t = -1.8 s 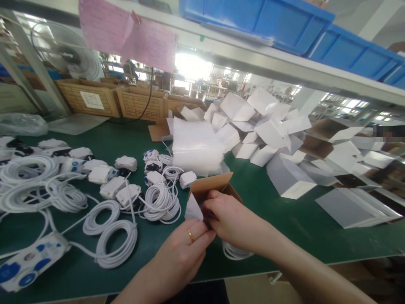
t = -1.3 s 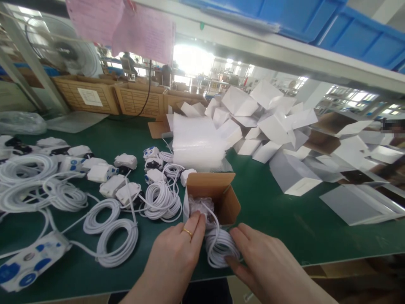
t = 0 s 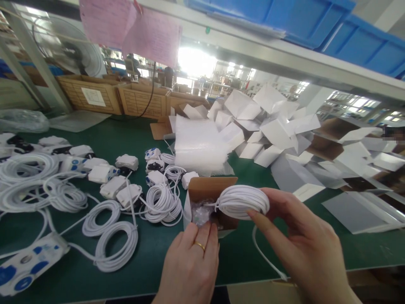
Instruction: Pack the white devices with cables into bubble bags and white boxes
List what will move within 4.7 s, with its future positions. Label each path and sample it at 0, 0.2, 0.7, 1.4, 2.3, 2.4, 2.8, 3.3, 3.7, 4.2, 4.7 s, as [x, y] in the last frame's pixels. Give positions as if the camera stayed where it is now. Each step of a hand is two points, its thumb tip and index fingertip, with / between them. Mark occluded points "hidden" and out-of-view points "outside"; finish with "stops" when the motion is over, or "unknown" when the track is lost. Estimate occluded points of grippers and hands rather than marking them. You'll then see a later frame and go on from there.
white cardboard box: [211, 207] [211, 207] [208, 204] [208, 204] [213, 204] [214, 204] [215, 203] [215, 202] [218, 200] stops
bubble-wrapped white device with cable: [203, 215] [202, 214] [206, 219] [209, 218] [210, 208] [210, 208] [211, 209] [212, 208] stops
left hand: [210, 241]/[217, 225] [198, 241]/[213, 227] [197, 236]/[202, 225] [214, 228]/[216, 235] [203, 230]/[215, 223] [205, 231]/[215, 225] [210, 235]/[219, 220] [218, 239]/[223, 219] [219, 239]/[222, 217] [219, 241]/[225, 221] [221, 230]/[226, 218]
right hand: [254, 207]/[253, 198] [251, 202]/[241, 188] [238, 218]/[227, 213] [230, 227]/[234, 223] [231, 198]/[221, 205] [232, 199]/[221, 204] [235, 207]/[227, 206] [235, 204]/[231, 208] [236, 205]/[234, 214] [231, 207]/[224, 215] [233, 216]/[223, 217]

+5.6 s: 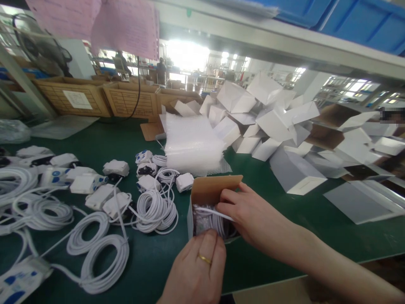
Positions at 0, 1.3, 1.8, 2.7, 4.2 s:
white cardboard box: [214, 208] [224, 218] [219, 222] [222, 215] [228, 233]
bubble-wrapped white device with cable: [208, 220] [219, 226] [214, 232] [215, 225] hidden
left hand: [213, 254]/[226, 238] [221, 257]/[232, 237] [192, 227]/[195, 207] [202, 224]/[198, 200] [194, 239]/[202, 246]
right hand: [230, 215]/[223, 220] [267, 209]/[257, 218] [236, 228]/[228, 243] [232, 209]/[237, 212] [236, 268]/[222, 235]

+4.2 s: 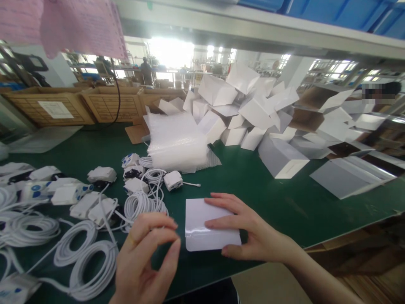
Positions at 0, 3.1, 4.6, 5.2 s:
white cardboard box: [212, 225] hidden hidden [308, 185]
white cardboard box: [282, 157] [237, 186] [243, 182] [243, 182]
white and blue device with coiled cable: [173, 180] [173, 180] hidden [195, 222]
left hand: [174, 235]/[182, 240] [83, 203]/[80, 192] [82, 227]/[92, 237] [188, 249]/[181, 210]
right hand: [220, 257]/[206, 228] [213, 198]/[217, 180] unknown

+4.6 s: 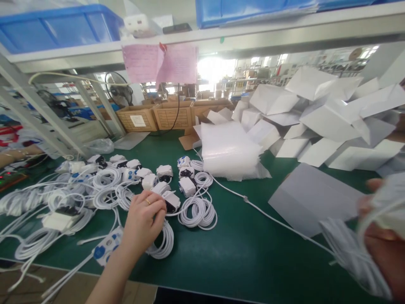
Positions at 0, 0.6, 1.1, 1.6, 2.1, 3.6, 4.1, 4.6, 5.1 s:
white and blue device with coiled cable: hidden [247, 227] [243, 238] [242, 238] [241, 236] [242, 239] [243, 238] [235, 221] [249, 215]
left hand: [162, 203]/[166, 213] [237, 252]/[231, 212] [241, 257]/[239, 219] [232, 252]/[238, 219] [231, 245]/[239, 217] [252, 255]/[241, 214] [232, 231]/[238, 213] [233, 218]/[235, 210] [239, 197]/[241, 216]

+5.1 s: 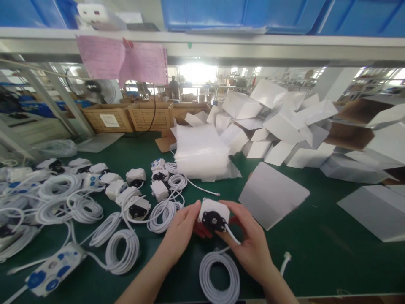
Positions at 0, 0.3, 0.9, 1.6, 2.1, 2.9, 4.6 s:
white and blue device with coiled cable: [214, 216] [297, 163] [239, 203] [273, 209] [258, 227] [245, 235] [218, 214]
clear bubble bag: hidden [202, 151] [203, 151] [202, 172] [217, 211] [220, 211] [248, 230]
bunch of clear bubble bags: hidden [204, 157] [204, 157] [218, 184] [208, 197] [192, 204] [192, 204]
left hand: [204, 198]/[208, 217] [185, 154]/[191, 153] [193, 158]/[196, 159] [223, 210]/[224, 214] [217, 223]/[220, 224] [242, 234]/[247, 249] [224, 238]/[227, 246]
right hand: [221, 223]/[221, 204] [285, 178]/[312, 161] [239, 210]/[243, 201] [271, 218]/[279, 209] [259, 240]/[265, 222] [246, 242]/[242, 225] [292, 245]/[286, 222]

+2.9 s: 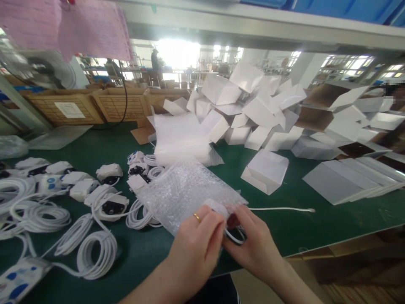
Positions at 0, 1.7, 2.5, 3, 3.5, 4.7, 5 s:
white cardboard box: [266, 171] [266, 171] [266, 171] [266, 171] [266, 171] [226, 202] [210, 215]
white and blue device with coiled cable: [225, 220] [200, 203] [202, 198] [236, 196] [268, 193] [266, 204] [248, 214]
clear bubble bag: [199, 201] [228, 214] [216, 199] [245, 194] [266, 192] [263, 205] [247, 214]
left hand: [219, 220]/[225, 233] [207, 225]/[210, 232] [200, 207]/[201, 191] [234, 195]/[225, 196] [262, 177]/[263, 186] unknown
right hand: [226, 226]/[222, 211] [263, 223]/[258, 203] [221, 207]/[225, 219] [253, 204]/[249, 190] [255, 204]/[270, 178] [263, 210]/[272, 190] [243, 221]/[245, 192]

